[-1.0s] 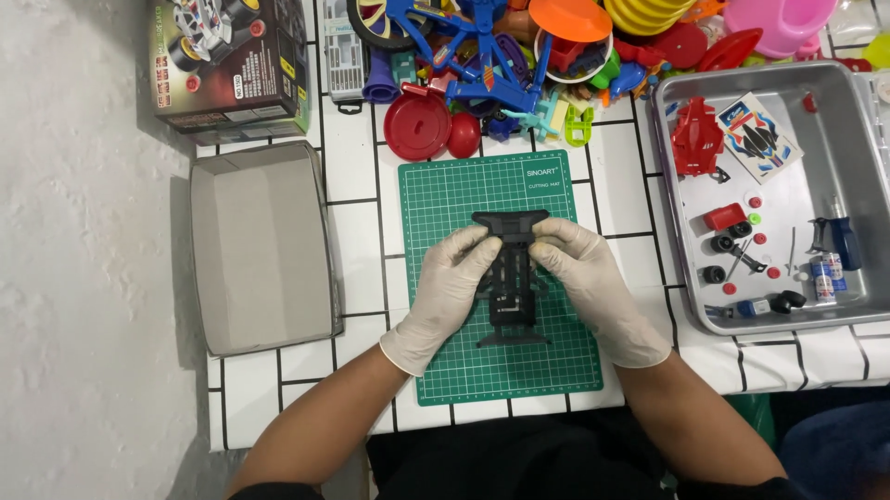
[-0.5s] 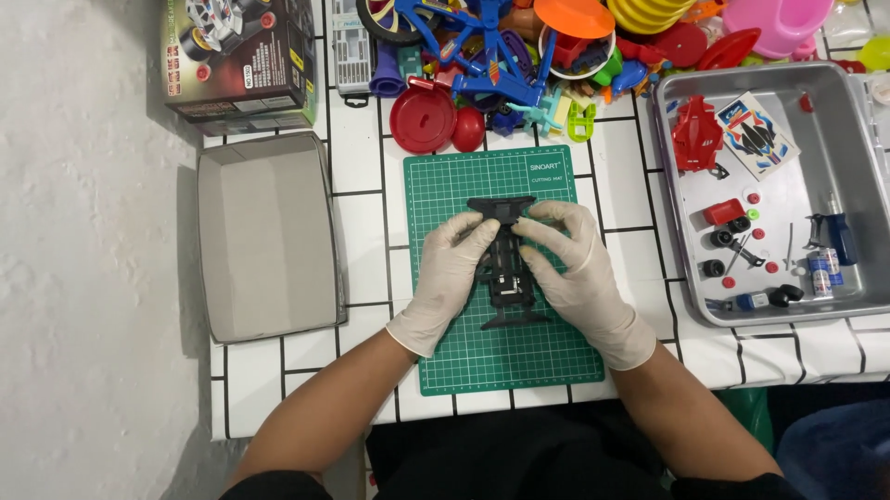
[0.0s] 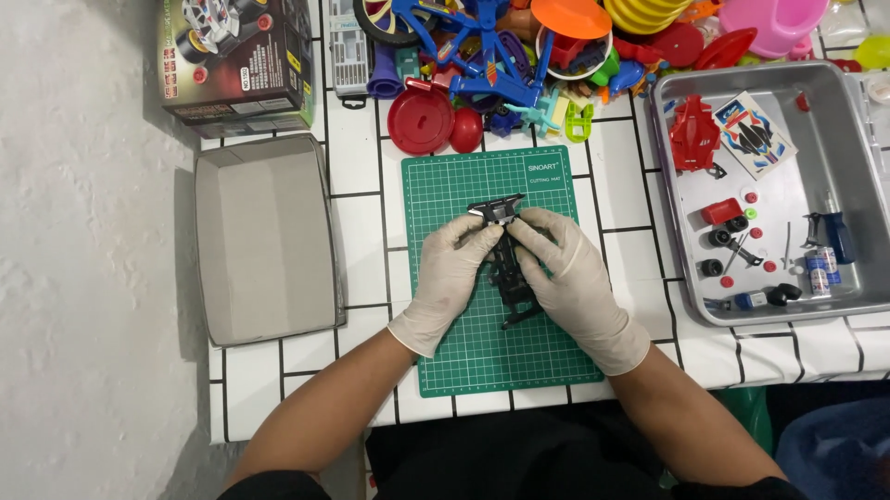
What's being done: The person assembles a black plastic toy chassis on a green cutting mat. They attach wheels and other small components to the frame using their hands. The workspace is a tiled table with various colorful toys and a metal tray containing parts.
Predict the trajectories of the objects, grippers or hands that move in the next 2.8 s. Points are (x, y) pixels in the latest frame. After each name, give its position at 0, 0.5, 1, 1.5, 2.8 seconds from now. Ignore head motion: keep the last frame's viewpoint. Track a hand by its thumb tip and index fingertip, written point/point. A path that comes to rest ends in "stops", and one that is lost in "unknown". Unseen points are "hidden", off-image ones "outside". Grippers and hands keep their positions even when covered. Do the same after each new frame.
right hand: (518, 246)/(508, 218) (517, 245)/(523, 218) (521, 234)/(523, 230) (523, 220)/(515, 224) (518, 231)/(506, 203)

